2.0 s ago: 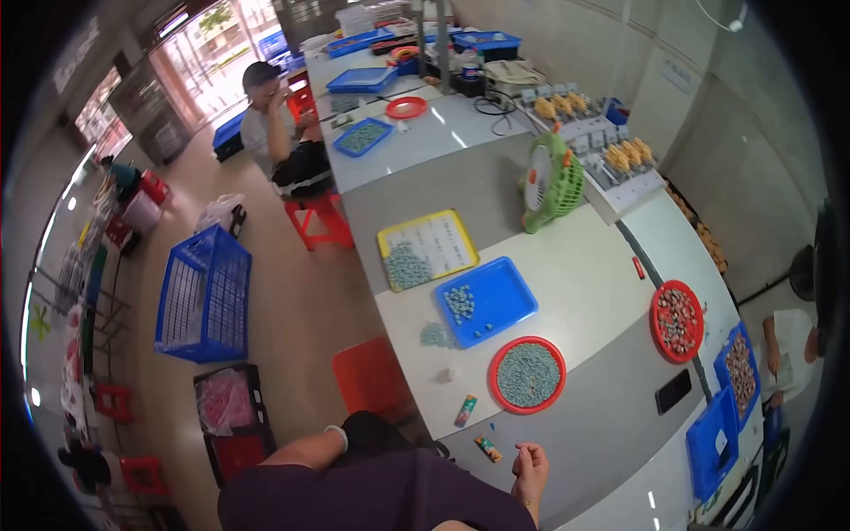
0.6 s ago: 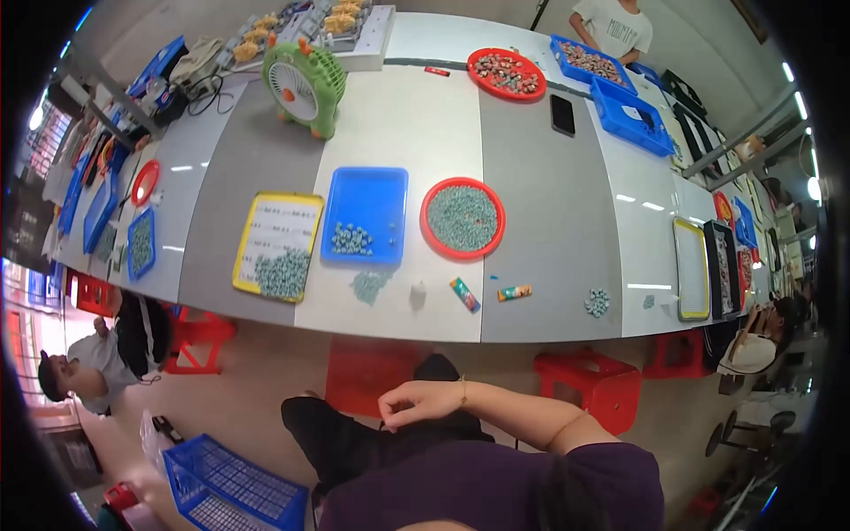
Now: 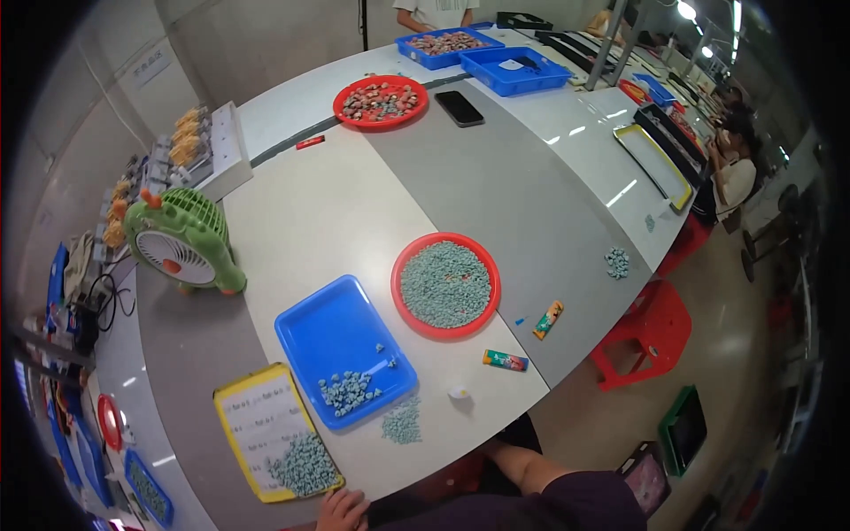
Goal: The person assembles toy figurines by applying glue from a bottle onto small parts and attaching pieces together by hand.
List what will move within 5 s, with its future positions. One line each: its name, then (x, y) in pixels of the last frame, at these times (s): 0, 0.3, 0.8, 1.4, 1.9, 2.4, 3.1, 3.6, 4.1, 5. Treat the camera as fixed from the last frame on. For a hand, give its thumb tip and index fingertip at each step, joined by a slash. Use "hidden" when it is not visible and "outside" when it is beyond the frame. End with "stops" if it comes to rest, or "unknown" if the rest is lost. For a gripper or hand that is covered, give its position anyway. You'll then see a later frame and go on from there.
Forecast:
left hand: (364, 519)/(366, 503) (360, 506)/(362, 492) (354, 496)/(355, 483) (349, 496)/(326, 479) (350, 492)/(333, 480) (338, 484)/(331, 483) (343, 487)/(329, 477) (290, 469)/(287, 466) (285, 429)/(286, 429) (326, 481)/(322, 476)
right hand: (457, 427)/(456, 411) (465, 416)/(465, 401) (478, 403)/(476, 389) (496, 467)/(489, 455) (524, 481)/(535, 476) (484, 412)/(483, 411) (488, 412)/(483, 412) (487, 450)/(494, 438) (463, 433)/(456, 433) (459, 434)/(452, 433)

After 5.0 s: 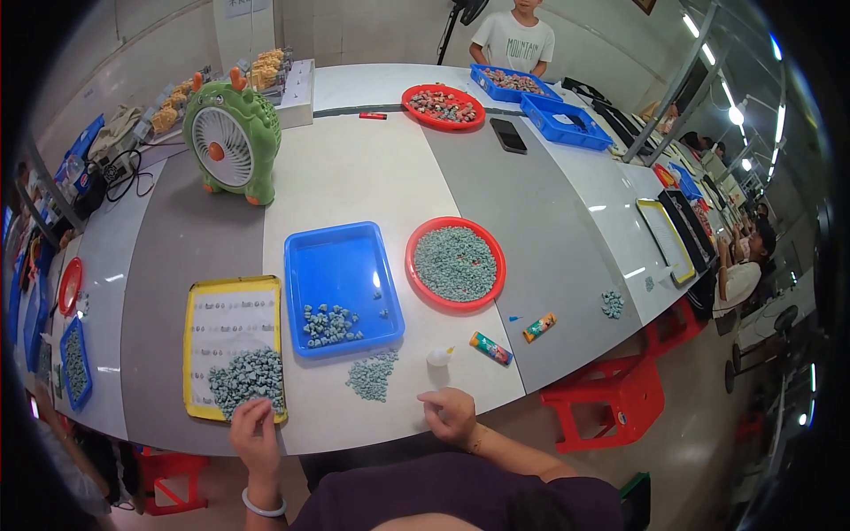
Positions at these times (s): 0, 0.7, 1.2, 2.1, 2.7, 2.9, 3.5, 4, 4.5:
white glue bottle with yellow nozzle: (438, 357) (438, 357) (438, 357) (438, 357) (438, 357) (438, 357) (445, 358) (385, 380) (379, 389)
left hand: (270, 415)/(269, 406) (321, 446)/(322, 436) (310, 430)/(318, 424) (300, 406)/(298, 398) (318, 409)/(313, 400) (305, 413)/(297, 403) (333, 403)/(327, 387) (339, 403)/(333, 388) (342, 405)/(336, 390)
right hand: (428, 405)/(423, 398) (427, 427)/(419, 416) (425, 409)/(420, 409) (424, 388)/(420, 385) (453, 390)/(445, 384) (461, 388)/(466, 377) (437, 367)/(439, 345) (397, 382)/(384, 364) (408, 385)/(383, 381)

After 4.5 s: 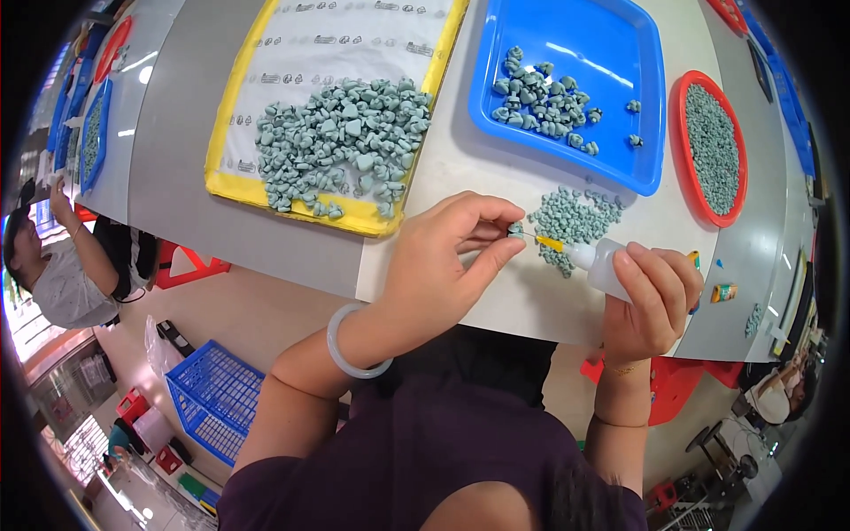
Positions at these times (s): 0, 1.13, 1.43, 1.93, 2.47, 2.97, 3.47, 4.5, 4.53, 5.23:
white glue bottle with yellow nozzle: (604, 264) (607, 261) (686, 245) stops
teal figurine body: (515, 230) (512, 231) (512, 231) (507, 232) (508, 231) (509, 232) (509, 234) (511, 233) (511, 234) (523, 252)
tiny teal figurine part: hidden hidden hidden hidden (595, 200) (609, 250) (612, 252) (617, 259) (617, 259) (565, 271)
right hand: (623, 272)/(615, 255) (619, 262)/(619, 250) (662, 245)/(689, 226) (616, 238)/(620, 234) (606, 213)/(609, 212) (623, 265)/(624, 250) (619, 265)/(622, 249) (631, 278)/(636, 272) (630, 276)/(635, 269) (577, 278)/(584, 270)

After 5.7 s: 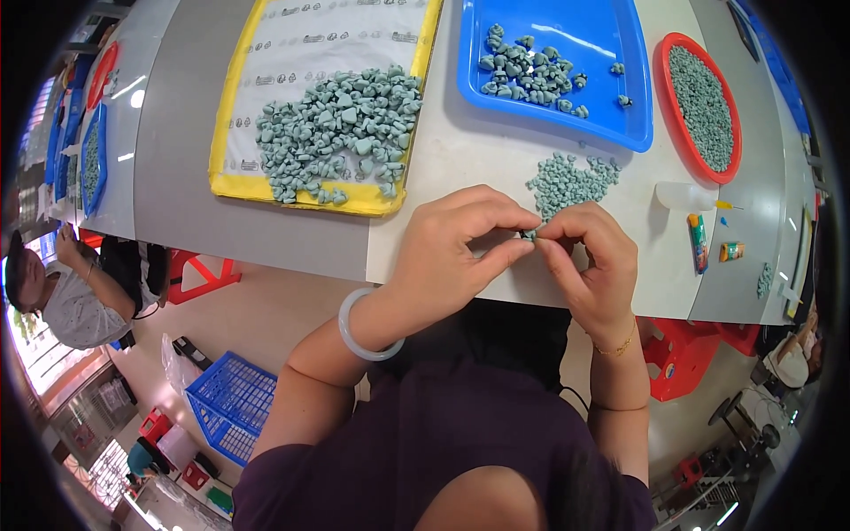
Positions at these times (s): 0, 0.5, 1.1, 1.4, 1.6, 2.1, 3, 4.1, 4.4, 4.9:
white glue bottle with yellow nozzle: (684, 196) (684, 196) (684, 196) (684, 196) (684, 196) (684, 196) (676, 200) (619, 252) stops
teal figurine body: (527, 235) (531, 243) (531, 245) (526, 245) (526, 249) (505, 86) hidden hidden hidden hidden
teal figurine body: hidden hidden hidden hidden hidden hidden (467, 212) (531, 225) stops
left hand: (524, 247)/(531, 225) (522, 254)/(529, 232) (514, 247)/(531, 234) (509, 246)/(523, 234) (516, 258)/(526, 241) (516, 103)/(512, 85) (453, 215)/(462, 190) (540, 239)/(527, 215) stops
right hand: (546, 243)/(551, 235) (537, 249)/(546, 237) (532, 250)/(543, 242) (531, 250)/(543, 239) (530, 257)/(541, 246) (545, 243)/(544, 224) (670, 217)/(701, 196) (626, 257)/(628, 239) (628, 256)/(629, 240) (633, 256)/(629, 238)

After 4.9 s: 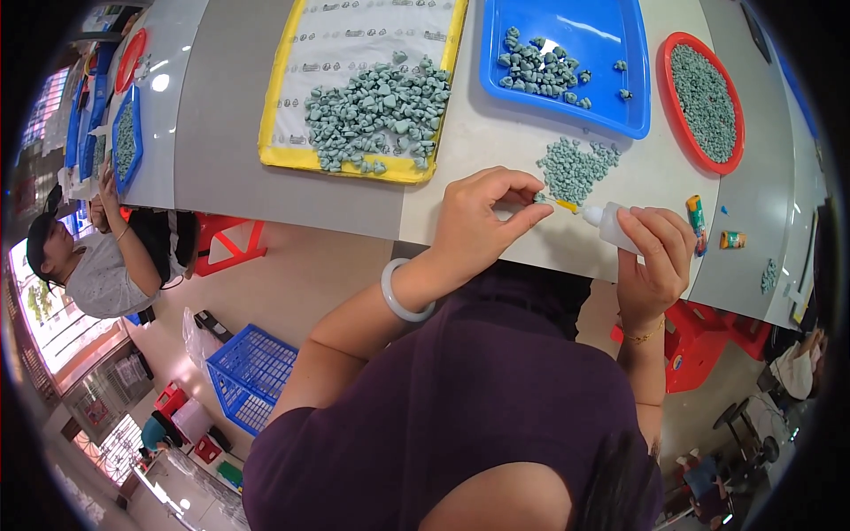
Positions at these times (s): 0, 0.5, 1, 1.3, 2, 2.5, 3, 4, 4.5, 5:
white glue bottle with yellow nozzle: (615, 224) (648, 206) (674, 195) stops
teal figurine body: (541, 196) (539, 196) (535, 196) (536, 196) (535, 197) (536, 202) (555, 242) (564, 258) (534, 66) hidden
tiny teal figurine part: hidden hidden hidden hidden (598, 198) (594, 196) (559, 241) (569, 257) hidden hidden
left hand: (547, 210)/(536, 189) (545, 209)/(536, 188) (540, 210)/(533, 188) (539, 210)/(533, 187) (539, 211)/(531, 188) (540, 215)/(535, 192) (555, 250)/(561, 228) (552, 258)/(567, 245) (541, 74)/(534, 63) (404, 52)/(400, 43)
right hand: (630, 230)/(623, 212) (642, 215)/(654, 194) (617, 215)/(620, 211) (592, 200)/(593, 195) (610, 212)/(610, 206) (600, 204)/(604, 199) (568, 249)/(570, 243) (563, 262)/(575, 256) (595, 215)/(594, 188) (652, 238)/(672, 234)

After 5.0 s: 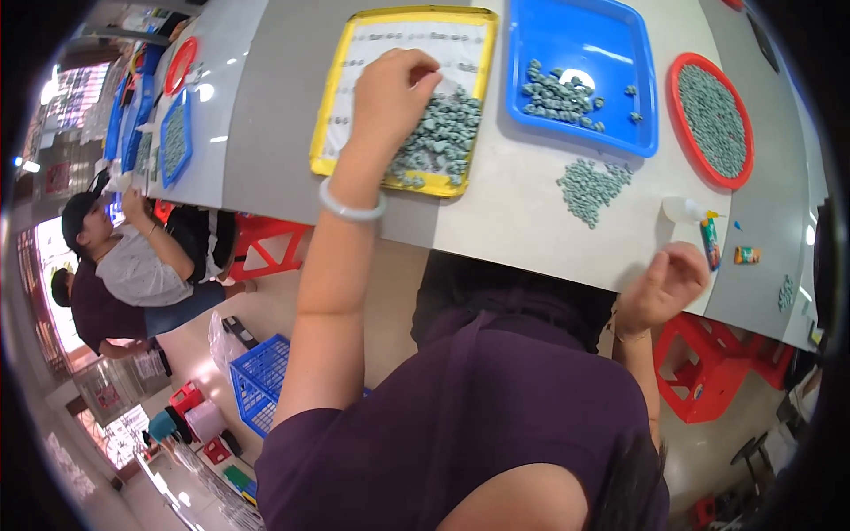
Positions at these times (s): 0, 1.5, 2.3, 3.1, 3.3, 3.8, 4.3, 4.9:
white glue bottle with yellow nozzle: (683, 210) (641, 269) (666, 246) (686, 226) (686, 226) (686, 226) (692, 224) (655, 248)
teal figurine body: hidden (566, 240) (564, 234) (563, 221) (561, 221) (560, 223) (573, 219) (565, 215)
left hand: (441, 82)/(437, 73) (571, 257)/(569, 232) (568, 248)/(568, 227) (563, 237)/(566, 206) (562, 235)/(565, 208) (560, 239)/(564, 210) (573, 236)/(575, 211) (565, 231)/(564, 206)
right hand: (662, 250)/(680, 245) (651, 271)/(651, 256) (665, 248)/(673, 232) (618, 218)/(621, 211) (613, 209)/(616, 203) (622, 215)/(624, 204) (679, 225)/(690, 211) (653, 251)/(666, 230)

